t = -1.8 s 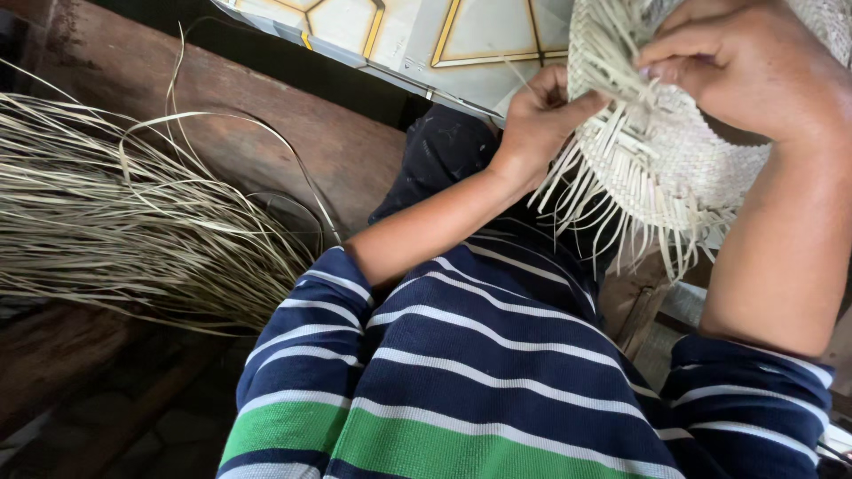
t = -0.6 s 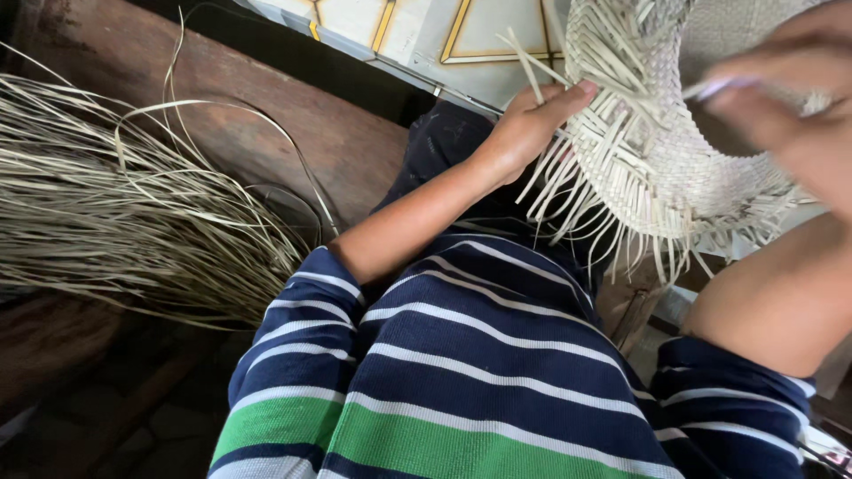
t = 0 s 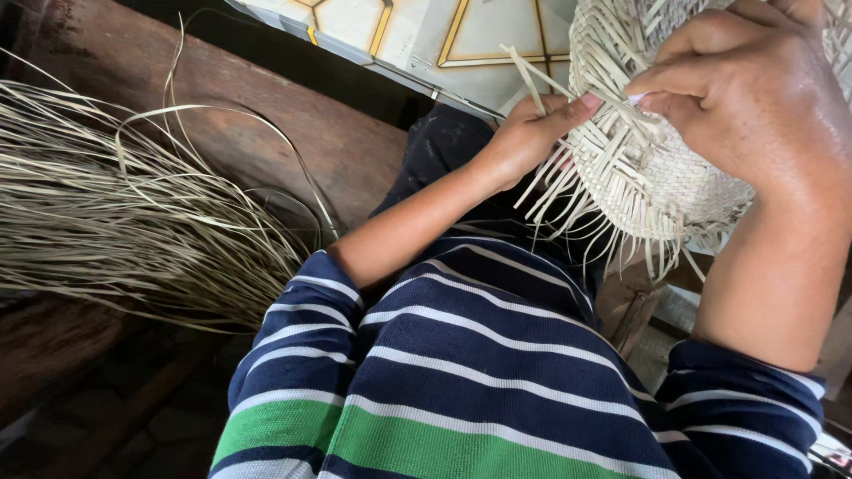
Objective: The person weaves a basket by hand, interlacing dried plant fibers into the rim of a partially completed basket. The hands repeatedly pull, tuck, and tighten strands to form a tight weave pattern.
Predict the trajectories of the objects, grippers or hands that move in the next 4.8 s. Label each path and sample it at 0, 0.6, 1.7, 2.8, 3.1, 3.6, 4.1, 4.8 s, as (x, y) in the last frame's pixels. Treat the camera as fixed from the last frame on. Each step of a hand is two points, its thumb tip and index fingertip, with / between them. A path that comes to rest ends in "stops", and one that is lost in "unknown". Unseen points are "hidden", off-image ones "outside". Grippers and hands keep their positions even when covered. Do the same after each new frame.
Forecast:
small lilac weaving tool: (636, 98) (617, 115) (608, 114) (585, 87) stops
left hand: (595, 101)/(606, 127) (597, 111)/(569, 143) (605, 117)/(570, 147) (542, 112)/(555, 98) (542, 107)/(549, 89) (518, 125)/(527, 110) (509, 109)/(520, 100) (540, 130)/(537, 120)
right hand: (638, 79)/(634, 92) (627, 110)/(613, 100) (614, 110)/(615, 93) (580, 83)/(593, 70) (580, 89)/(581, 76) (576, 82)/(587, 67) (575, 86)/(591, 67) (578, 91)/(597, 68)

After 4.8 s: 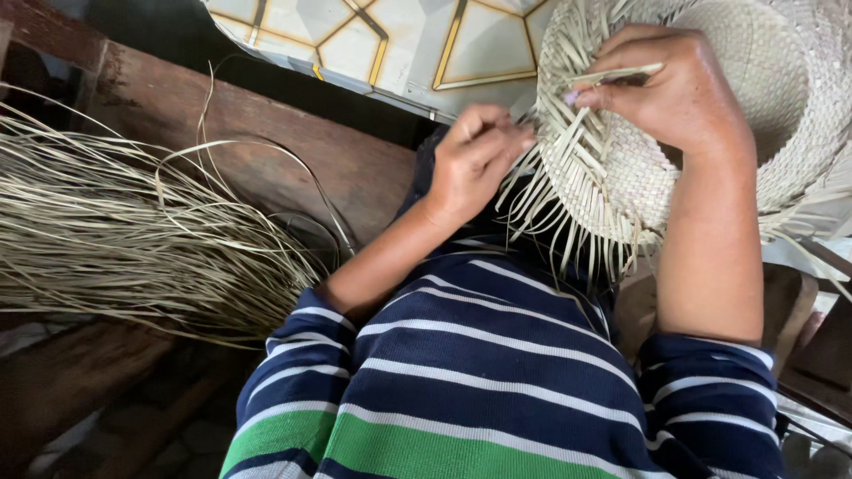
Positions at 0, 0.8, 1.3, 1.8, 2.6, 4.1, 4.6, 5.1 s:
small lilac weaving tool: (571, 97) (569, 101) (565, 106) (563, 105) (560, 107) (555, 112) (557, 112) (566, 81)
left hand: (531, 143)/(527, 133) (527, 131)/(531, 136) (527, 137)/(531, 144) (525, 137)/(529, 143) (527, 139)/(527, 135) (523, 145)/(526, 145) (524, 148)/(527, 146) (522, 114)/(528, 108)
right hand: (568, 103)/(585, 79) (567, 103)/(579, 85) (561, 108)/(575, 93) (558, 103)/(577, 92) (557, 102)/(572, 97) (553, 113)/(563, 100) (555, 110)/(568, 99) (561, 72)/(577, 69)

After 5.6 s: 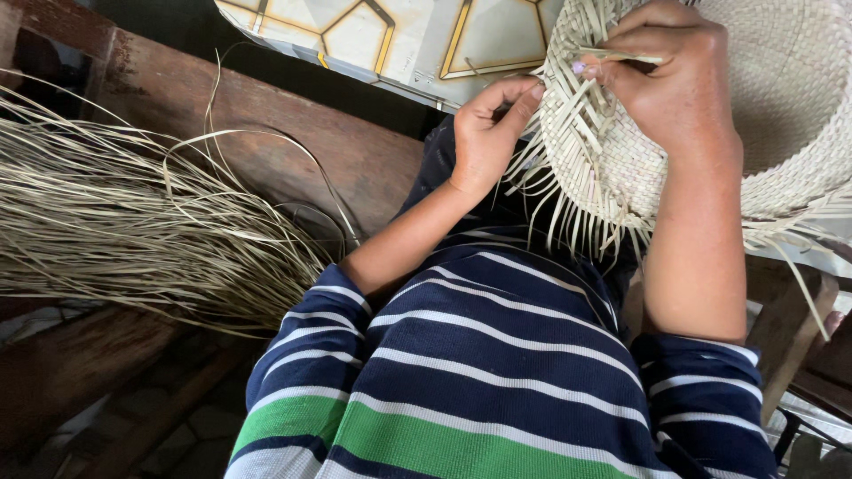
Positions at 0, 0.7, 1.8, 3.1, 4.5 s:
small lilac weaving tool: (578, 68) (576, 68) (576, 69) (601, 65) hidden
left hand: (537, 95)/(540, 89) (535, 103)/(535, 78) (536, 96)/(525, 80) (535, 97)/(549, 82) (566, 68)/(560, 90)
right hand: (576, 53)/(596, 57) (575, 57)/(596, 58) (572, 59)/(596, 62) (599, 68)/(585, 65) (636, 77)/(575, 78)

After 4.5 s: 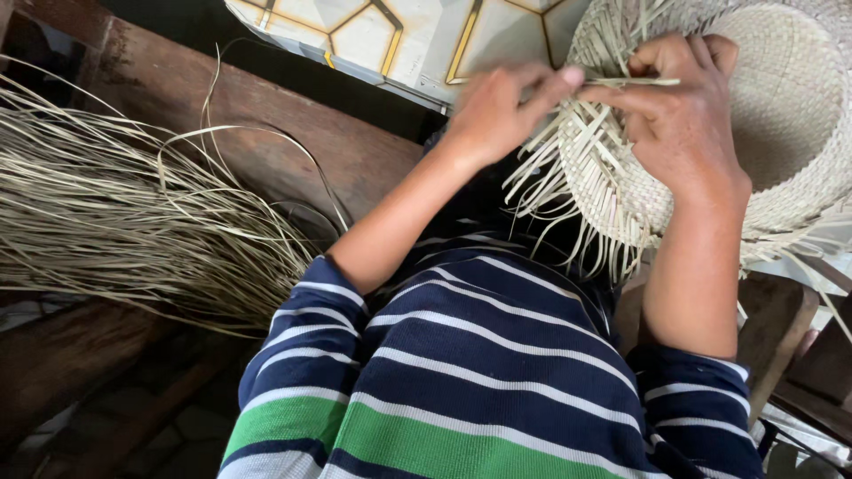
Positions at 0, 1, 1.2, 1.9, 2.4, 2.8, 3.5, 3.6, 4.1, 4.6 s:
small lilac weaving tool: hidden hidden hidden (707, 181) (741, 190) (738, 191) (756, 197) (758, 193) (698, 79) (680, 71)
left hand: (573, 79)/(563, 99) (550, 152)/(566, 144) (547, 164)/(542, 160) (516, 155)/(520, 161) (476, 111)/(482, 110) (542, 153)/(549, 145) (568, 165)/(569, 165) (574, 167)/(563, 171) (573, 179)/(565, 182) (570, 195)/(569, 187)
right hand: (638, 90)/(580, 88) (678, 51)/(648, 43) (670, 56)/(637, 45) (671, 159)/(682, 162) (706, 165)/(715, 167) (685, 164)/(708, 162) (703, 172)/(729, 154) (701, 177)/(725, 159) (614, 83)/(625, 73) (602, 70)/(619, 67)

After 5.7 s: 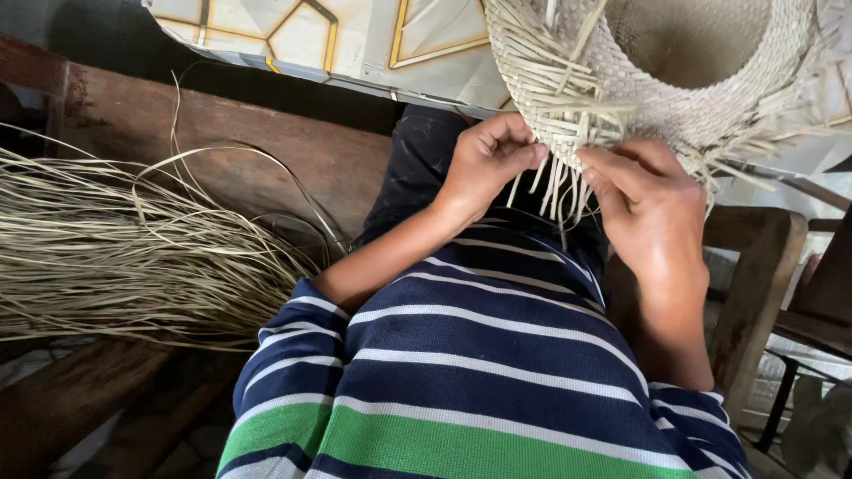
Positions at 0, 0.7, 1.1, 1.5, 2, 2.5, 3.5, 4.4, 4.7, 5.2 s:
partly woven straw basket: (659, 60) (644, 53) (645, 57) (641, 59) (645, 57) (649, 58) (658, 58) (655, 59) (649, 61) (642, 55)
small lilac weaving tool: (586, 177) hidden hidden hidden hidden hidden (619, 193) (616, 188) hidden hidden
left hand: (544, 149)/(533, 148) (539, 144)/(530, 128) (536, 146)/(528, 132) (538, 145)/(534, 137) (547, 144)/(541, 138) (567, 152)/(557, 138) (592, 144)/(587, 139) (595, 149)/(590, 144) (590, 155)/(579, 161) (593, 140)/(580, 131)
right hand: (594, 167)/(586, 150) (572, 158)/(551, 148) (572, 166)/(547, 152) (572, 162)/(546, 154) (573, 175)/(573, 152) (582, 173)/(582, 155) (614, 179)/(620, 167) (614, 179)/(616, 170) (630, 184)/(614, 163) (617, 175)/(617, 149)

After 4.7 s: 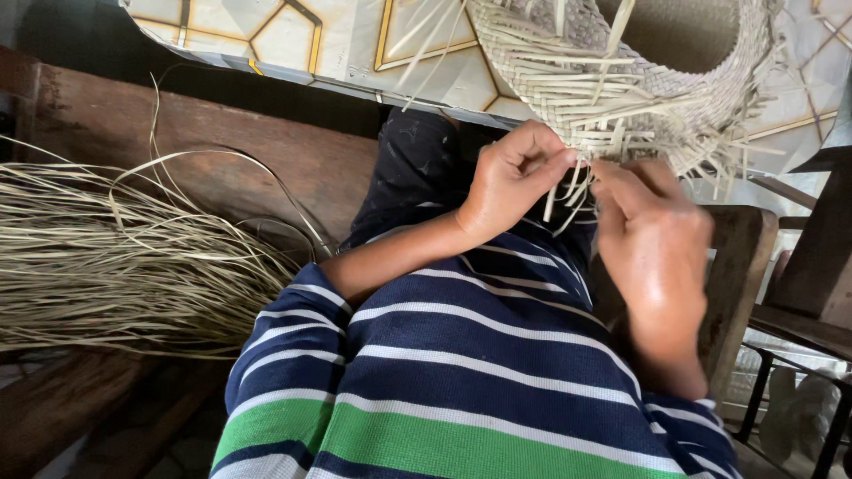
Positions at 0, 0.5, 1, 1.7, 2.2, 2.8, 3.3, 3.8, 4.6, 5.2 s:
partly woven straw basket: (626, 64) (619, 59) (638, 63) (643, 68) (643, 67) (641, 69) (638, 62) (604, 51) (595, 34) (583, 29)
small lilac weaving tool: hidden hidden hidden (615, 198) (618, 202) (615, 177) hidden hidden (571, 135) (522, 112)
left hand: (571, 156)/(561, 161) (574, 141)/(562, 132) (613, 156)/(605, 142) (609, 149)/(604, 147) (618, 157)/(614, 153) (623, 142)/(612, 151) (599, 145)/(582, 151) (506, 117)/(495, 111) (474, 113)/(473, 91) (482, 108)/(478, 86)
right hand: (610, 183)/(595, 163) (598, 175)/(597, 149) (628, 182)/(630, 182) (632, 174)/(639, 176) (644, 165)/(640, 179) (628, 164)/(639, 190) (637, 162)/(628, 160) (652, 128)/(651, 108) (579, 141)/(562, 120) (534, 114)/(516, 94)

